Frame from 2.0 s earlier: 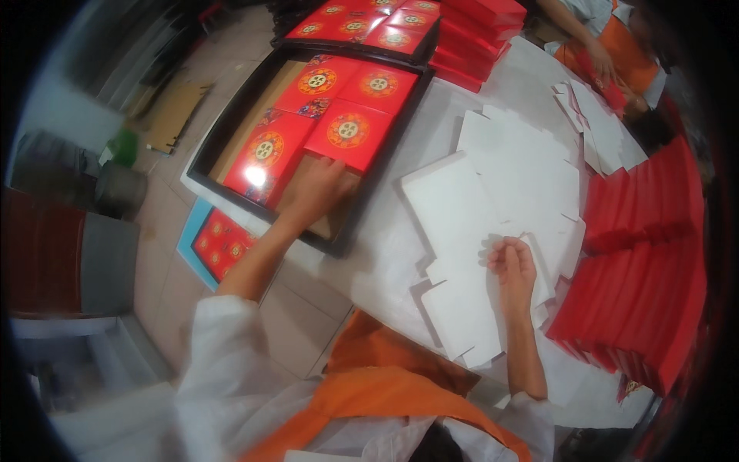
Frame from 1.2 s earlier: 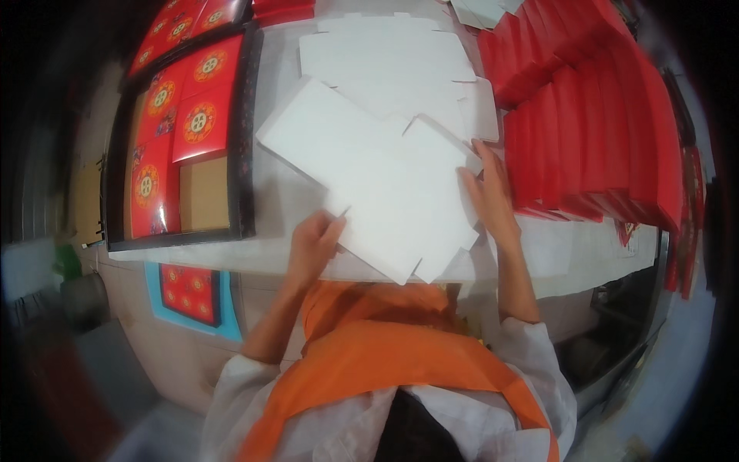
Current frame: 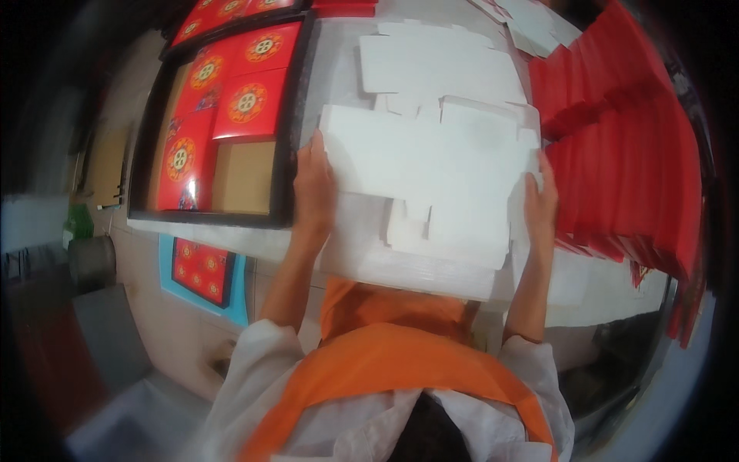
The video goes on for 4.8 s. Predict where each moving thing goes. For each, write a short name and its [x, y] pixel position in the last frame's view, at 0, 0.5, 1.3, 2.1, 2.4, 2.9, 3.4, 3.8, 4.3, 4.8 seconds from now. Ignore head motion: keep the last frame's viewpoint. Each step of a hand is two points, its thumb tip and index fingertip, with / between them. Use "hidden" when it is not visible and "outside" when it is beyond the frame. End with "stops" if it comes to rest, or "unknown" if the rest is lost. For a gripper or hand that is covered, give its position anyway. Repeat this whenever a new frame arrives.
red folding carton with white inside: [445, 167] [441, 164] [444, 194] [424, 273] [421, 277] [417, 277] [416, 281] stops
stack of flat white carton blanks: [441, 178] [436, 175] [440, 196] stops
left hand: [320, 159]/[314, 135] [323, 149]/[319, 141] [307, 202]/[318, 165] [407, 268]/[397, 256] [408, 270]/[406, 263] [406, 265]/[402, 258] [414, 264]/[413, 254] stops
right hand: [535, 176]/[543, 154] [525, 172]/[537, 153] [535, 188]/[540, 173] [466, 246]/[447, 232] [455, 258]/[441, 239] [457, 259]/[437, 240] [452, 268]/[431, 245] [449, 274]/[432, 246] stops

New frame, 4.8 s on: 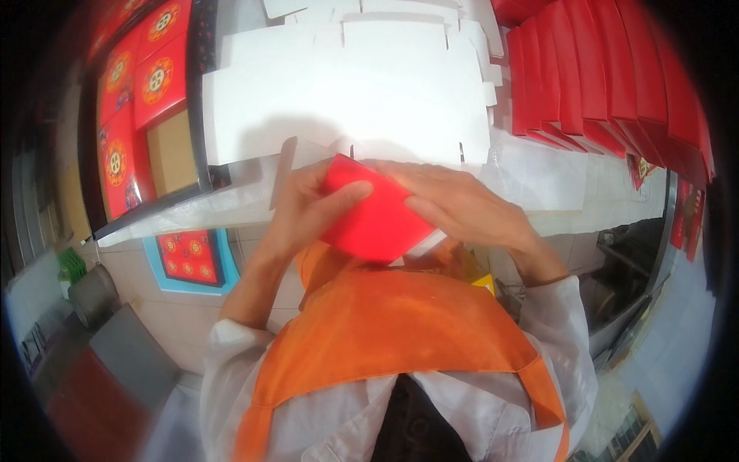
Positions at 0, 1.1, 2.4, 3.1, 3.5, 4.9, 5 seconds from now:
red folding carton with white inside: [375, 211] [400, 164] [391, 231] [383, 243] [300, 84] [364, 75] [346, 83]
left hand: [366, 187]/[367, 178] [330, 168]/[281, 117] [366, 221]/[362, 212] [367, 255]/[350, 234] [273, 79]/[251, 73] [314, 67]/[300, 68] [293, 75]/[274, 74]
right hand: [413, 196]/[385, 167] [436, 174]/[465, 99] [426, 202]/[422, 200] [408, 243]/[406, 238] [682, 331]/[693, 325] [633, 160]/[636, 155] [641, 182]/[644, 170]

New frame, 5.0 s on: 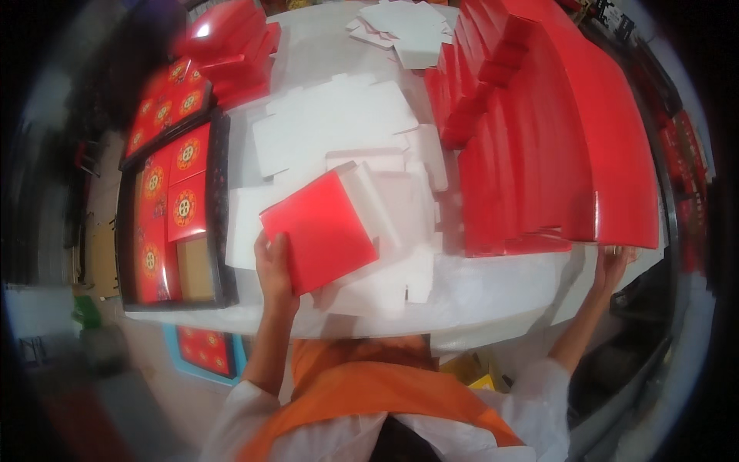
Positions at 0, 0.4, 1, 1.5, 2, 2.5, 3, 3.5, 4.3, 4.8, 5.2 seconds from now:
red folding carton with white inside: [321, 232] [316, 250] [312, 257] [315, 259] [317, 259] [320, 258] [320, 259] [313, 256] [338, 357] [346, 354] [348, 355]
red and clear snack packet: hidden [481, 303] [356, 192] [371, 205] [372, 209] [381, 197] [355, 213] [349, 267] [340, 346] hidden hidden
left hand: [279, 230]/[272, 221] [280, 254]/[258, 232] [281, 263]/[264, 243] [283, 262]/[267, 244] [284, 262]/[266, 239] [286, 261]/[268, 241] [287, 264]/[268, 244] [282, 277]/[265, 262] [306, 348]/[308, 349] [320, 341]/[306, 331] [331, 347]/[321, 333]
right hand: [623, 247]/[625, 233] [480, 319]/[502, 275] [378, 235]/[359, 218] [385, 202]/[387, 170] [382, 227]/[383, 186] [395, 178]/[402, 186] [374, 227]/[379, 232] [363, 244]/[360, 222] [362, 350]/[365, 349] [383, 336]/[385, 320] [384, 341]/[381, 328]

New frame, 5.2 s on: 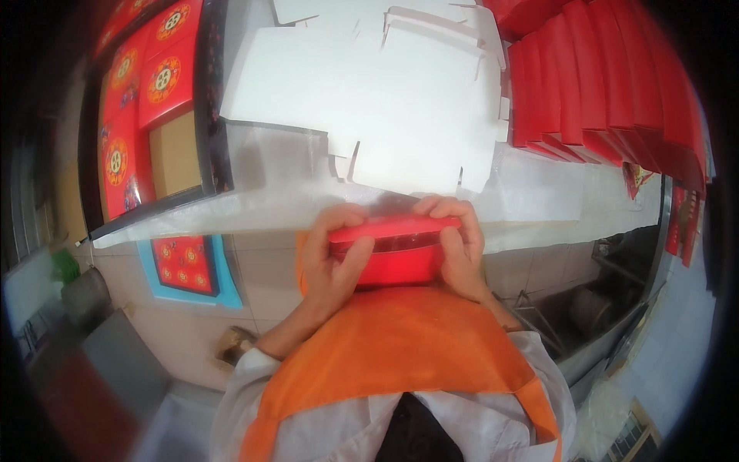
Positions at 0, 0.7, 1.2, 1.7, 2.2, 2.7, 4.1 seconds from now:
red folding carton with white inside: [393, 251] [392, 250] [407, 203] [362, 184] [175, 180] [179, 148] [217, 155]
left hand: [367, 242]/[356, 222] [349, 241]/[357, 235] [295, 205]/[350, 176] [249, 265]/[323, 186] [164, 216]/[140, 163] [196, 161]/[156, 139] [125, 95]/[128, 103]
right hand: [437, 232]/[433, 214] [432, 238]/[422, 233] [469, 173]/[469, 163] [367, 84]/[344, 81] [398, 56]/[382, 38] [405, 77]/[387, 62] [389, 109]/[374, 78]

